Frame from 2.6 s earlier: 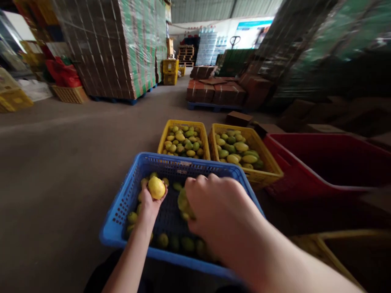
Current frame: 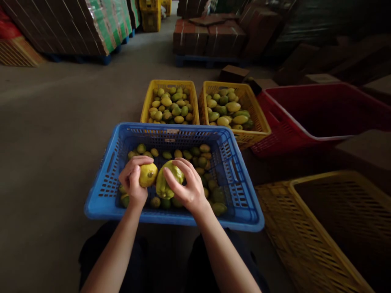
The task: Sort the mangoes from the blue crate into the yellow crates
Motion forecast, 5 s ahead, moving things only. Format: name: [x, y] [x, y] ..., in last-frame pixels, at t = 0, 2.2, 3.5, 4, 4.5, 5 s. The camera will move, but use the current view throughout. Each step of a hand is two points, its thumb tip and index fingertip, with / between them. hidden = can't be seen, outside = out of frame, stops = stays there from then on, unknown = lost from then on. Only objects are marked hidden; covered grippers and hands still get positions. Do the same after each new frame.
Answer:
round yellow mango: [147, 174] hidden [154, 161] [159, 163] [154, 158] [156, 161]
large bumpy green mango: [169, 179] [181, 160] [178, 162] [186, 165] [184, 163] [189, 165]
right hand: [168, 176]/[160, 171] [178, 156]/[184, 153] [185, 155]/[177, 157] [189, 154]/[180, 154] [188, 152]/[179, 154] [195, 152]/[185, 154]

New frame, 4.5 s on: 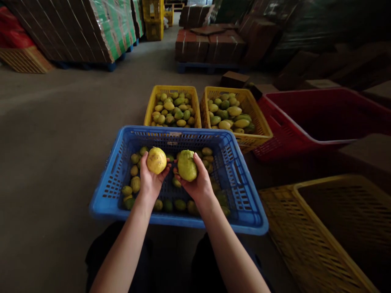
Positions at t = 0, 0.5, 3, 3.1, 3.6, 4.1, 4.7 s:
round yellow mango: [156, 160] [159, 164] [169, 105] stops
large bumpy green mango: [187, 165] [192, 167] hidden hidden [258, 129] stops
left hand: [148, 152]/[160, 153] [149, 154]/[159, 152] [157, 184]/[151, 183] [155, 185]/[152, 184] [155, 174]/[157, 169] [178, 192]/[181, 187] [154, 158]/[156, 158]
right hand: [192, 154]/[183, 156] [198, 154]/[188, 155] [236, 152]/[235, 152] [219, 177]/[215, 177] [169, 183]/[169, 181] [178, 181]/[179, 181] [184, 177]/[183, 172]

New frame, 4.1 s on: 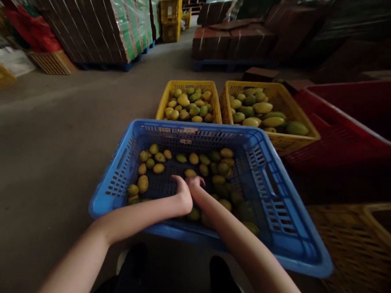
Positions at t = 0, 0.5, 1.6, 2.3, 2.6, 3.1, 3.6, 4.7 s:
greenish-yellow mango with a knobby tip: [160, 157] [160, 157] [149, 146] [148, 140] [145, 140] [165, 156] [182, 165] [181, 160]
oval yellow mango: [167, 154] [167, 154] [167, 154] [168, 160] [168, 163] [190, 154] [202, 164] [199, 164]
left hand: [190, 197]/[194, 192] [164, 157]/[166, 157] [139, 132]/[150, 135] [131, 134]/[142, 128] [131, 133]/[139, 130] [165, 148]/[168, 151] [190, 177]/[184, 158] [181, 153]/[184, 159]
right hand: [191, 185]/[192, 185] [199, 180]/[197, 174] [189, 201]/[187, 197] [167, 158]/[163, 154] [169, 168]/[170, 161] [184, 154]/[188, 155] [194, 169]/[201, 159] [197, 164]/[197, 160]

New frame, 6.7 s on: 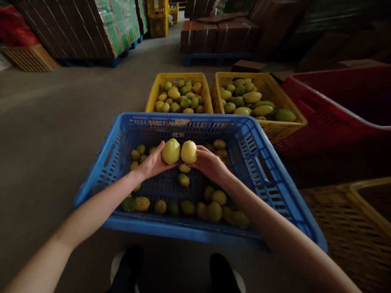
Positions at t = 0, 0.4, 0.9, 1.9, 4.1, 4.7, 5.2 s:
greenish-yellow mango with a knobby tip: [171, 151] [170, 156] [167, 153] [160, 154] [160, 158] [161, 159] [160, 161]
oval yellow mango: [189, 152] [188, 158] [193, 161] [198, 165] [179, 154] [183, 154] [179, 158]
left hand: [166, 142]/[177, 145] [167, 148]/[175, 152] [161, 144]/[173, 147] [155, 148]/[165, 148] [154, 150]/[163, 151] [155, 147]/[163, 149] [155, 148]/[169, 152]
right hand: [196, 150]/[193, 149] [187, 156]/[184, 155] [196, 153]/[187, 155] [203, 155]/[194, 158] [170, 158]/[181, 157] [174, 161]/[179, 146] [174, 164]/[175, 148]

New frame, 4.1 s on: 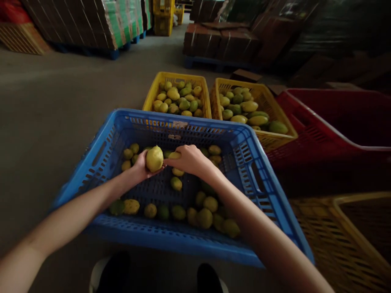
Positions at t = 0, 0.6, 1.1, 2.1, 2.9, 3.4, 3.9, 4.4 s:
greenish-yellow mango with a knobby tip: [155, 159] [155, 160] [155, 164] [217, 156] [185, 170] [156, 159] [150, 159] [150, 159]
oval yellow mango: [175, 157] [179, 157] [176, 163] hidden hidden [184, 161] [173, 162] [172, 163]
left hand: [148, 150]/[157, 152] [150, 148]/[158, 150] [150, 150]/[165, 155] [197, 139]/[218, 141] [185, 151]/[196, 159] [150, 151]/[162, 149] [145, 149]/[153, 149] [140, 147]/[156, 149]
right hand: [165, 161]/[178, 161] [169, 164]/[175, 148] [170, 168]/[172, 151] unknown

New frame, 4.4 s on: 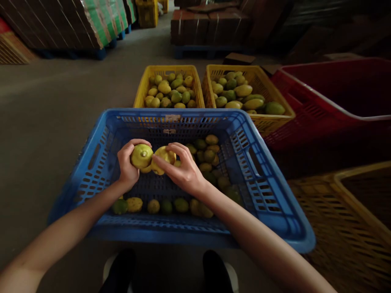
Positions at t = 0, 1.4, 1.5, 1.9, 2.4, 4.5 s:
greenish-yellow mango with a knobby tip: [142, 156] [148, 160] [149, 161] [150, 161] [156, 159] [151, 162]
oval yellow mango: [164, 158] [165, 158] [163, 158] [166, 157] [173, 163] [173, 150]
right hand: [164, 165]/[153, 160] [161, 168]/[162, 151] [161, 168]/[159, 151] [163, 166]/[163, 150] [172, 153]/[169, 159] [172, 150]/[171, 139]

